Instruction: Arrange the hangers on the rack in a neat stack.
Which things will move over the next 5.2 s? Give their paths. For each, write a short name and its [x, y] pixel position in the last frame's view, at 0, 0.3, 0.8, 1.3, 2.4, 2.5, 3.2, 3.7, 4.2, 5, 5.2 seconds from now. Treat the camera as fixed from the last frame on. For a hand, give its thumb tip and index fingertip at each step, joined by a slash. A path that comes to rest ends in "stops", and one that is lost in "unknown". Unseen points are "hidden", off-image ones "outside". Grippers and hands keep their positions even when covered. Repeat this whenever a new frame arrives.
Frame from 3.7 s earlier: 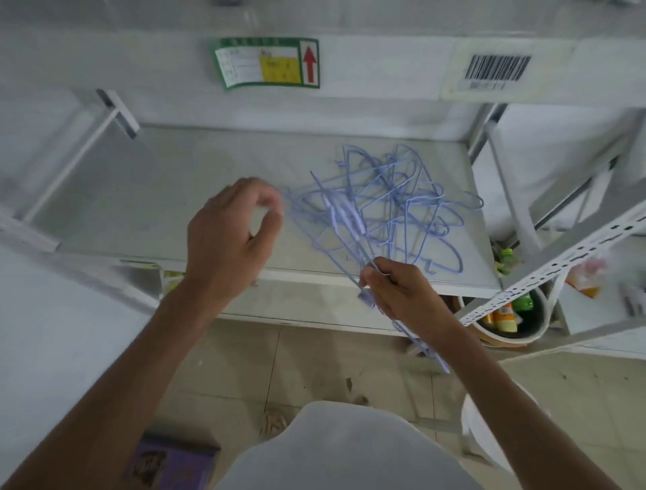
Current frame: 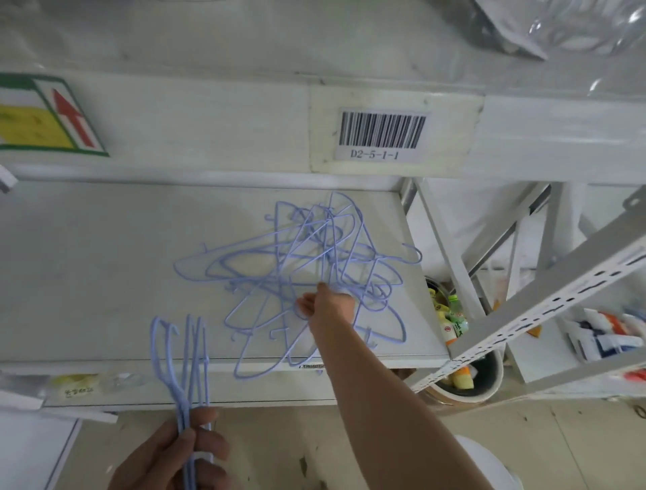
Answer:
bunch of lavender hangers: hidden hidden [195, 451] [206, 474] hidden hidden hidden [53, 383] [72, 388] [77, 394] [64, 392]
lavender plastic hanger: [298, 298] [307, 290] [332, 265] [341, 283] [270, 256] [270, 256] [272, 258] [277, 261] [266, 308] [277, 284] [263, 292]
lavender plastic hanger: hidden hidden [338, 269] [345, 287] [274, 263] [274, 263] [276, 264] [281, 270] [269, 315] [281, 290] [268, 299]
lavender plastic hanger: [264, 258] [264, 258] [264, 258] [264, 258] [264, 258] [264, 258] [272, 250] [278, 246] [269, 296] [278, 275] [265, 282]
right hand: [321, 287]/[314, 296] [335, 272]/[331, 287] [361, 238]/[351, 248] [370, 279]/[362, 293] [267, 270]/[259, 270] unknown

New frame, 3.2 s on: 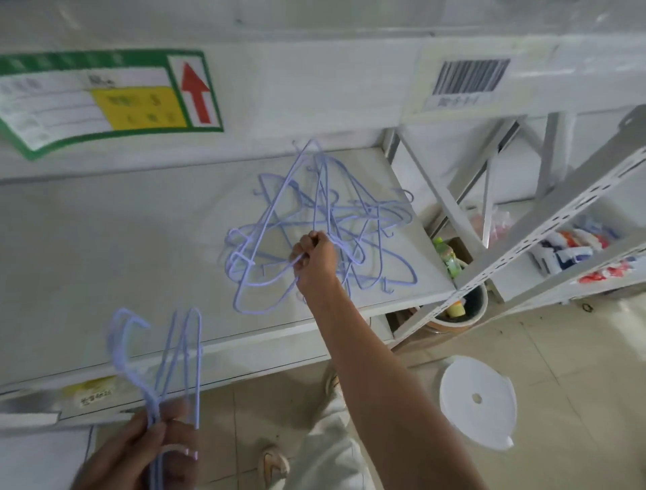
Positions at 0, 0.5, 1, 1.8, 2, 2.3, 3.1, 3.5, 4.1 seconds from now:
bunch of lavender hangers: hidden [143, 374] [159, 375] [163, 380] [155, 380] [182, 370] [248, 326] [245, 298] [212, 287]
lavender plastic hanger: [288, 227] [298, 228] [292, 275] [303, 250] [294, 260] [271, 292] hidden hidden hidden
lavender plastic hanger: [293, 232] [303, 236] [297, 281] [307, 255] [299, 265] [277, 296] hidden hidden hidden
lavender plastic hanger: [283, 220] [293, 214] [290, 264] [298, 242] [289, 251] [268, 280] hidden hidden hidden
right hand: [313, 241]/[313, 241] [315, 230]/[313, 237] [325, 248]/[306, 263] [317, 220]/[309, 239] [316, 227]/[305, 250] [289, 268]/[288, 297] [243, 262]/[228, 281] [241, 291]/[254, 288] [219, 362]/[203, 393]

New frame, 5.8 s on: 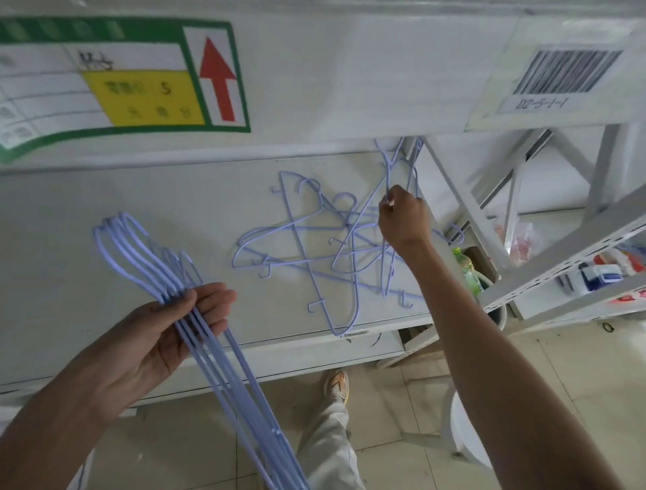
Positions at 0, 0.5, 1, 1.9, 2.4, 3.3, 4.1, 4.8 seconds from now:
bunch of lavender hangers: [212, 354] [211, 360] [220, 341] [218, 339] [193, 425] outside outside outside
lavender plastic hanger: [399, 207] [433, 206] [382, 230] [365, 256] [327, 402] hidden hidden hidden
lavender plastic hanger: [376, 217] [376, 217] [376, 217] [362, 248] [343, 380] hidden hidden hidden
left hand: [190, 295]/[218, 289] [188, 296]/[221, 291] [203, 272]/[228, 276] [201, 289]/[225, 282] [180, 339]/[219, 326] [379, 438]/[390, 430] [386, 454]/[399, 421] [250, 425]/[282, 406]
right hand: [390, 201]/[390, 205] [443, 205]/[430, 208] [400, 239]/[396, 252] [391, 250]/[386, 254] [321, 297]/[316, 356] [383, 466]/[383, 488] outside outside

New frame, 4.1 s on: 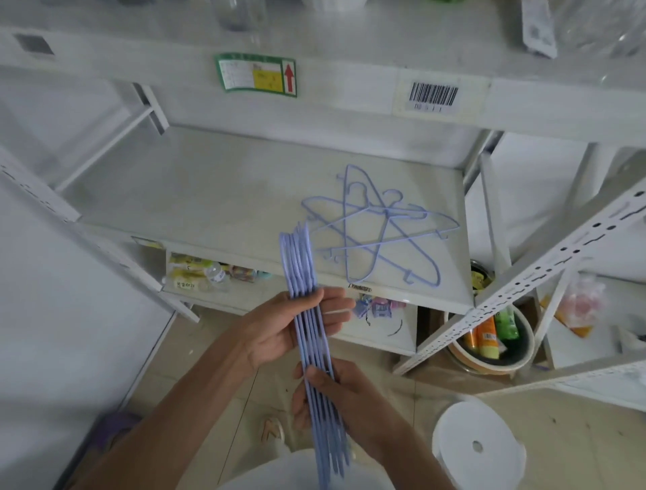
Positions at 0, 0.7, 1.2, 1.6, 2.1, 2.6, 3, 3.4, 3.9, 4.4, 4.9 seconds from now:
bunch of lavender hangers: [315, 349] [255, 294] [252, 276] [263, 290] [290, 286] [290, 298] [287, 301] [286, 278] [294, 273] stops
lavender plastic hanger: [378, 227] [378, 227] [378, 227] [375, 228] [411, 192] [354, 232] [356, 234] [337, 246] [302, 272] hidden hidden
lavender plastic hanger: [364, 220] [364, 220] [364, 220] [364, 220] [364, 220] [364, 220] [362, 235] [347, 252] [311, 268] [315, 263] hidden
left hand: [326, 292]/[345, 293] [266, 263]/[284, 260] [261, 257]/[277, 253] [260, 283]/[298, 270] [277, 274]/[334, 261] [274, 278]/[325, 270] [280, 272]/[296, 263] [278, 240]/[291, 237] [289, 230]/[303, 233] [297, 240]/[306, 227] [294, 226]/[298, 230]
right hand: [304, 363]/[292, 375] [262, 368]/[250, 378] [374, 266]/[366, 267] [378, 211]/[380, 203] [434, 176]/[436, 181] [380, 224]/[381, 229] [386, 223]/[389, 227] [319, 220]/[319, 227] [298, 242]/[300, 241] [312, 242]/[309, 265] [309, 257]/[305, 278]

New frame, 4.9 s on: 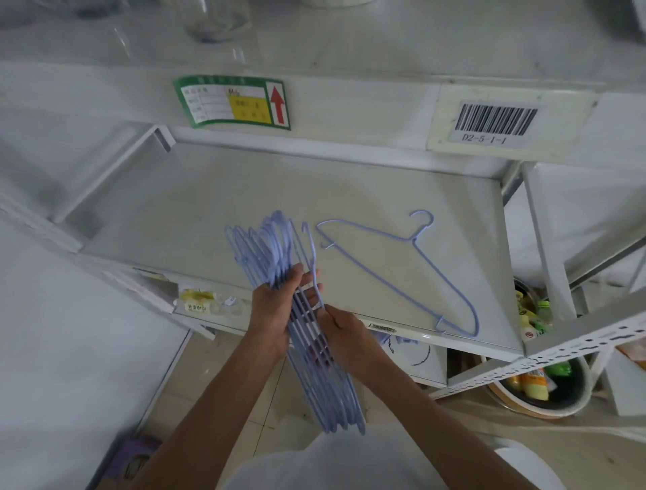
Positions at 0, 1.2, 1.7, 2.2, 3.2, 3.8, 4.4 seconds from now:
bunch of lavender hangers: [305, 328] [302, 307] [305, 316] [320, 311] [324, 312] [317, 311] [360, 228]
lavender plastic hanger: [404, 265] [404, 265] [392, 270] [352, 307] hidden hidden hidden
left hand: [301, 270]/[306, 271] [312, 262]/[324, 256] [313, 263]/[328, 261] [331, 263]/[340, 260] [347, 269]/[367, 263] [344, 282]/[352, 281] [369, 199]/[373, 200]
right hand: [319, 307]/[315, 331] [365, 332]/[353, 327] [418, 253]/[424, 253] [345, 281]/[344, 270] [303, 348]/[296, 357] [297, 392]/[288, 402] [356, 277]/[353, 289]

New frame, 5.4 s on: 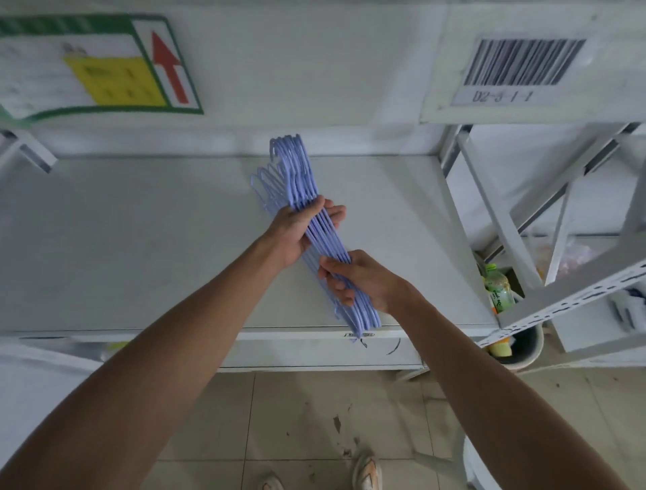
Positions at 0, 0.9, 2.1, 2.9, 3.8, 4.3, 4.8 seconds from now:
bunch of lavender hangers: [321, 242] [322, 327] [306, 242] stops
left hand: [325, 201]/[335, 210] [285, 299]/[279, 263] [293, 247]/[262, 236] [268, 211]/[266, 239] [291, 205]/[282, 214] [292, 210]/[285, 217] [290, 242]/[273, 227]
right hand: [320, 259]/[323, 279] [387, 367]/[399, 394] [349, 239]/[355, 226] [352, 212]/[358, 232] [328, 208]/[331, 206] [325, 209]/[329, 216] [328, 218]/[346, 227]

